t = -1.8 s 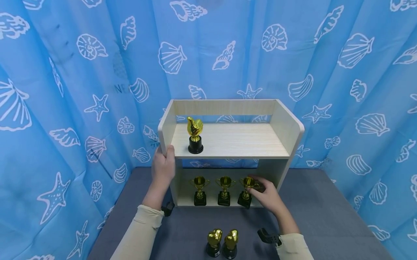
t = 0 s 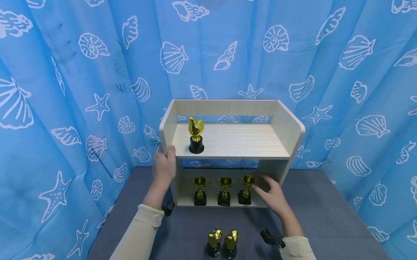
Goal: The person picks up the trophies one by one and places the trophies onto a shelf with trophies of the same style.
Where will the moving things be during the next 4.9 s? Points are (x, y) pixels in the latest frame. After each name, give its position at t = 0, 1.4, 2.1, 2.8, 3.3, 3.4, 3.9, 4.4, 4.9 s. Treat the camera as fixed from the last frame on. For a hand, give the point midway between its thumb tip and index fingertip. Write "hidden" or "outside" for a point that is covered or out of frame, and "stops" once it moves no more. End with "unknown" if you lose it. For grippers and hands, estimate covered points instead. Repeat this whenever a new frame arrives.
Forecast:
right hand: (257, 179) (262, 183) (260, 189) (254, 199) (249, 210) (248, 212) (243, 227) (239, 234) (238, 234)

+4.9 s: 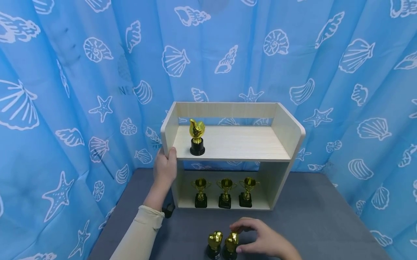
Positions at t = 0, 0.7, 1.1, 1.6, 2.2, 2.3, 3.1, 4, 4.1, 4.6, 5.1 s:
gold thumbs-up trophy with black base: (231, 246) (231, 244) (231, 244) (233, 236) (238, 212) (239, 206) (243, 188) (245, 159) (245, 155) (242, 146) (237, 142)
right hand: (239, 236) (236, 238) (236, 237) (239, 227) (244, 204) (246, 197) (250, 180) (254, 152) (253, 148) (250, 138) (243, 134)

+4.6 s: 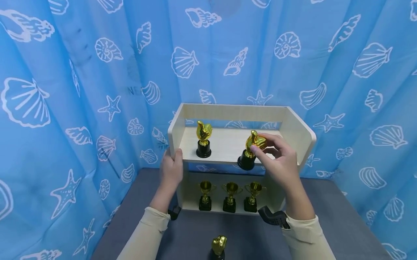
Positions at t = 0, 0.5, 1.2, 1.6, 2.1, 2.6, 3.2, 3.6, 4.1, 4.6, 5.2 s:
gold thumbs-up trophy with black base: (251, 149) (245, 145) (240, 141) stops
right hand: (259, 142) (252, 137) (246, 134) (244, 131) (242, 132) (242, 135) (249, 137) (251, 140) (254, 146) (256, 154) (249, 173)

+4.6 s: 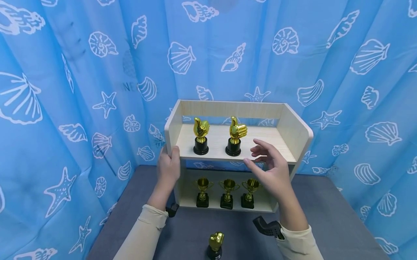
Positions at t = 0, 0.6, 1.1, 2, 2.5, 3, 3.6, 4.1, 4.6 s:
right hand: (254, 152) (247, 170) (237, 191) (230, 210) (226, 221) (223, 227) (221, 232) (218, 239) (218, 244)

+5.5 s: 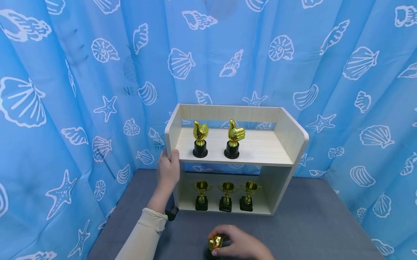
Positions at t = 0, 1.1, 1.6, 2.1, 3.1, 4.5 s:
gold thumbs-up trophy with black base: (214, 247) (222, 223) (227, 215) (230, 208) (231, 202) (236, 197)
right hand: (215, 246) (221, 217) (225, 208) (229, 201) (230, 196) (237, 190)

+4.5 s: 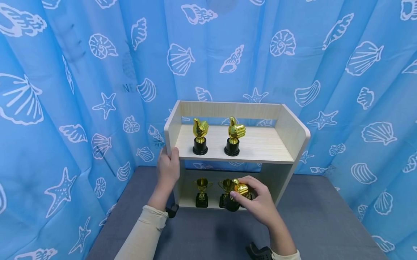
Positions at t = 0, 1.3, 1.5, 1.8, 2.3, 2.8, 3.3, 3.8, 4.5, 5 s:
gold thumbs-up trophy with black base: (237, 195) (245, 183) (246, 181) (248, 177) (250, 172) (254, 168) (261, 162) (266, 155) (264, 148) (263, 145)
right hand: (238, 188) (246, 178) (247, 176) (249, 170) (254, 167) (260, 162) (268, 155) (273, 148) (267, 142) (266, 137)

